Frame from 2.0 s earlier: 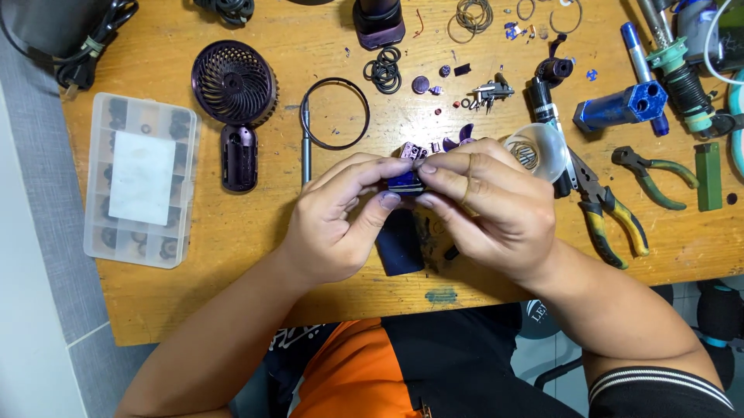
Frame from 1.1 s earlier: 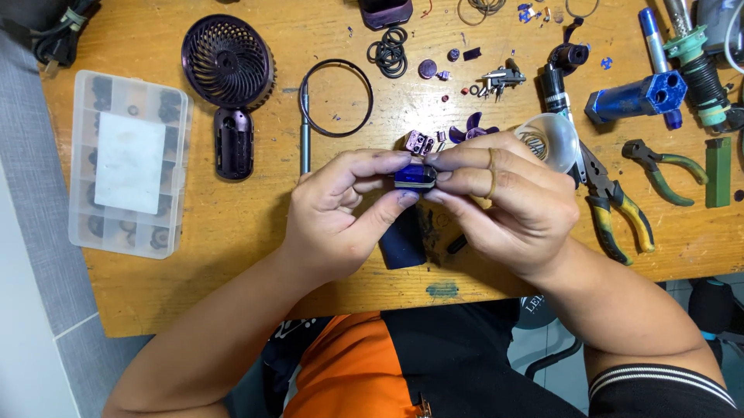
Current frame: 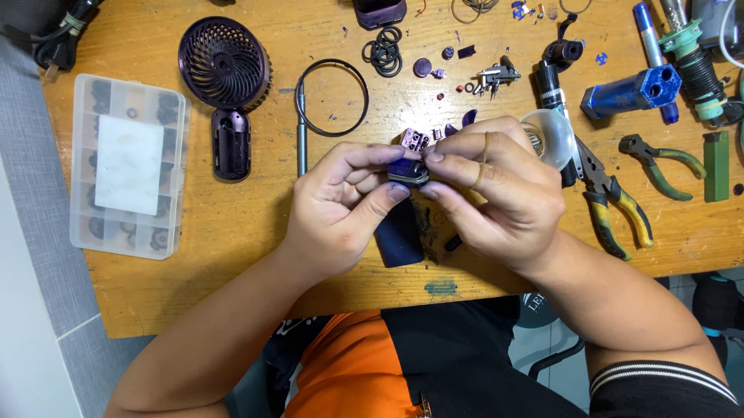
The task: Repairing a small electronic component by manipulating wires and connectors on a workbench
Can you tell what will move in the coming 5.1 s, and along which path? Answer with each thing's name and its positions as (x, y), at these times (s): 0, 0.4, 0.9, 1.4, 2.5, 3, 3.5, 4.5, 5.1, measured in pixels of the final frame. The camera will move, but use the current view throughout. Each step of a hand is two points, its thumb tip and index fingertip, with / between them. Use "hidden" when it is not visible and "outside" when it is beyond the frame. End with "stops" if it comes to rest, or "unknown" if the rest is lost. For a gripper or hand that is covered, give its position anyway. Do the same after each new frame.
small blue cylindrical battery: (408, 172) (409, 178) (413, 177) (417, 174) (406, 175) (410, 173) (414, 178) (391, 177) (415, 181)
thin tan rubber band: (482, 160) (486, 166) (479, 154) (480, 157) (495, 148) (496, 147) (487, 167) (463, 159) (439, 167)
left hand: (401, 192)/(398, 155) (403, 195)/(402, 161) (405, 191)/(410, 158) (405, 190)/(413, 158) (401, 190)/(411, 167) (406, 193)/(408, 162) (408, 197)/(408, 165) (386, 184)/(408, 155) (400, 192)/(417, 174)
right hand: (424, 184)/(430, 160) (421, 190)/(432, 178) (434, 184)/(439, 181) (429, 177)/(435, 175) (433, 178)/(446, 153) (426, 178)/(450, 146) (429, 176)/(453, 190) (441, 172)/(435, 144) (417, 203)/(424, 161)

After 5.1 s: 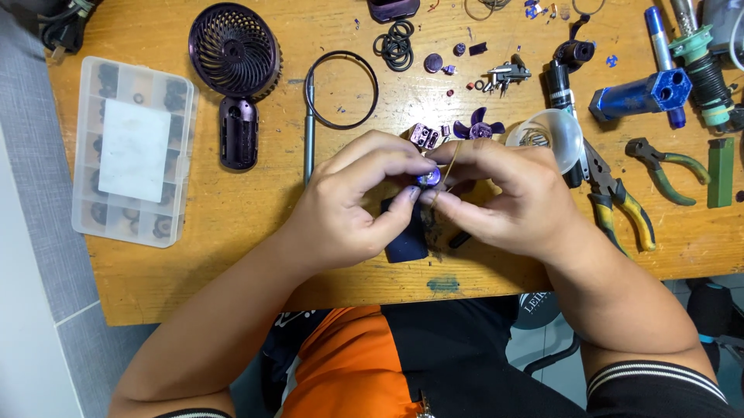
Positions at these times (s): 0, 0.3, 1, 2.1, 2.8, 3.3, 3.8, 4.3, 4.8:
small blue cylindrical battery: (427, 176) (435, 185) (434, 184) (433, 193) (392, 140) (394, 141) (384, 141) (433, 181) (424, 166)
thin tan rubber band: (451, 163) (446, 166) (442, 171) (434, 198) (407, 174) (406, 173) (406, 163) (453, 160) (432, 176)
left hand: (412, 187)/(431, 169) (419, 188)/(439, 173) (415, 192)/(431, 153) (436, 209)/(442, 170) (403, 170)/(394, 129) (398, 164)/(397, 138) (381, 163)/(394, 137) (430, 203)/(436, 156) (420, 184)/(427, 141)
right hand: (427, 199)/(436, 156) (428, 200)/(432, 167) (433, 198)/(434, 167) (429, 223)/(430, 218) (428, 195)/(415, 191) (415, 192)/(410, 191) (423, 175)/(420, 178) (495, 156)/(474, 162) (450, 197)/(436, 198)

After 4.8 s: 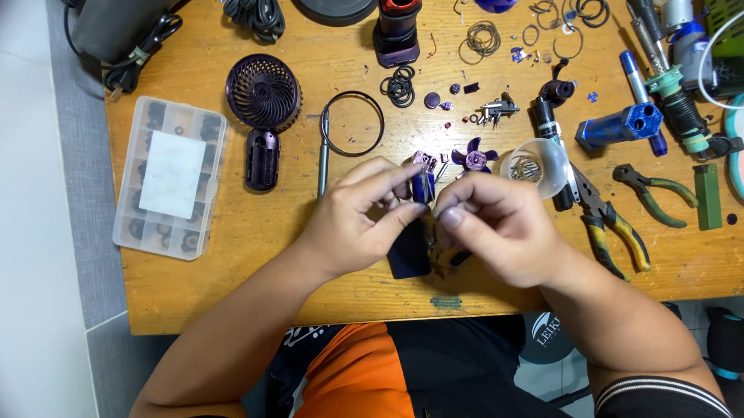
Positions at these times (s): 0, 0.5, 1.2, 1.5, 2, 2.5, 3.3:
small blue cylindrical battery: (423, 187) (412, 170) (396, 160) (407, 177) (439, 223) (423, 198) (405, 167)
thin tan rubber band: (429, 195) (410, 197) (402, 204) (414, 203) (442, 210) (432, 193) (412, 190)
left hand: (419, 203)/(425, 166) (416, 191)/(417, 157) (393, 174)/(404, 149) (398, 190)/(414, 168) (430, 237)/(440, 205) (422, 212)/(426, 180) (410, 189)/(404, 150)
right hand: (445, 213)/(433, 215) (412, 215)/(407, 218) (414, 217)/(409, 217) (428, 201)/(425, 204) (449, 190)/(444, 202) (440, 192)/(439, 192) (415, 206)/(409, 198)

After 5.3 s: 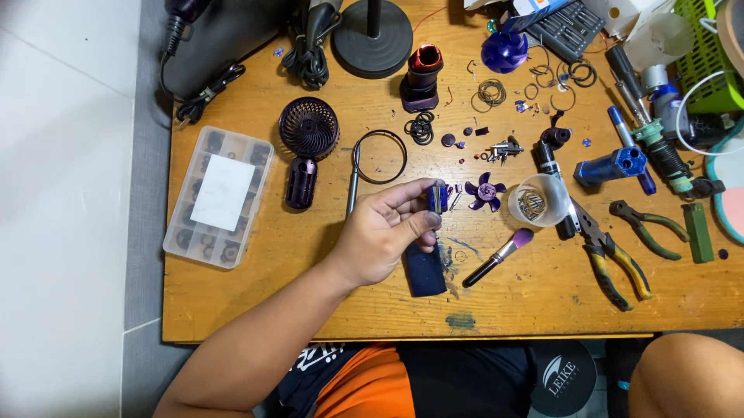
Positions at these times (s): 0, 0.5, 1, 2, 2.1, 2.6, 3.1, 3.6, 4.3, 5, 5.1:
small blue cylindrical battery: (437, 199) (422, 192) (419, 188) (422, 196) (424, 198) (427, 199) (412, 186) (439, 221) (438, 232) (446, 223) (448, 223)
thin tan rubber band: (436, 200) (422, 193) (421, 196) (425, 204) (426, 205) (427, 210) (415, 211) (431, 242) (437, 230) (452, 214) (453, 214)
left hand: (436, 217)/(437, 184) (424, 213)/(423, 176) (428, 204)/(424, 169) (422, 213)/(420, 181) (420, 213)/(417, 183) (427, 214)/(427, 181) (409, 201)/(418, 175) (434, 236)/(446, 206) (432, 248)/(448, 214) (443, 237)/(455, 206) (444, 237)/(456, 207)

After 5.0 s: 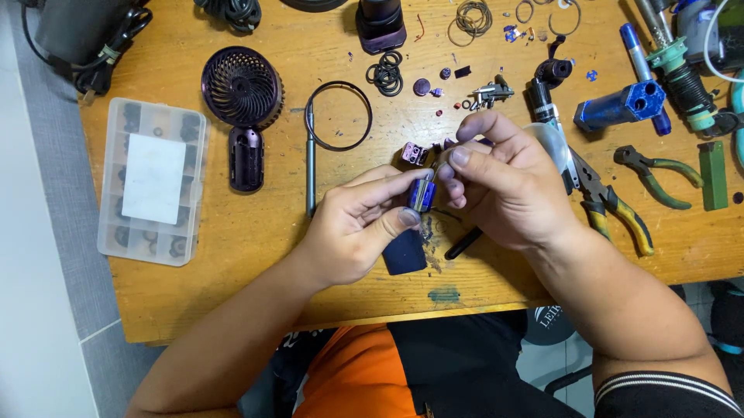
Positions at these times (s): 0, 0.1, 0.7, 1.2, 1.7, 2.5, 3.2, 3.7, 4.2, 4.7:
small blue cylindrical battery: (422, 195) (424, 195) (420, 192) (409, 171) (401, 163) (408, 166) (404, 171) (411, 181) (418, 195) (422, 203)
thin tan rubber band: (431, 180) (432, 180) (429, 187) (415, 182) (404, 173) (408, 170) (405, 173) (411, 183) (418, 196) (422, 204)
left hand: (419, 213)/(432, 172) (421, 213)/(435, 174) (420, 209)/(425, 174) (411, 188)/(403, 155) (401, 182)/(395, 143) (411, 184)/(416, 148) (415, 196)/(412, 147) (416, 204)/(411, 154) (421, 216)/(416, 163) (423, 229)/(424, 178)
right hand: (452, 157)/(457, 136) (452, 158)/(457, 133) (438, 189)/(448, 186) (420, 207)/(440, 205) (412, 200)/(429, 203) (418, 199)/(424, 178) (439, 197)/(429, 187) (431, 197)/(435, 174) (427, 215)/(430, 179) (431, 218)/(437, 160)

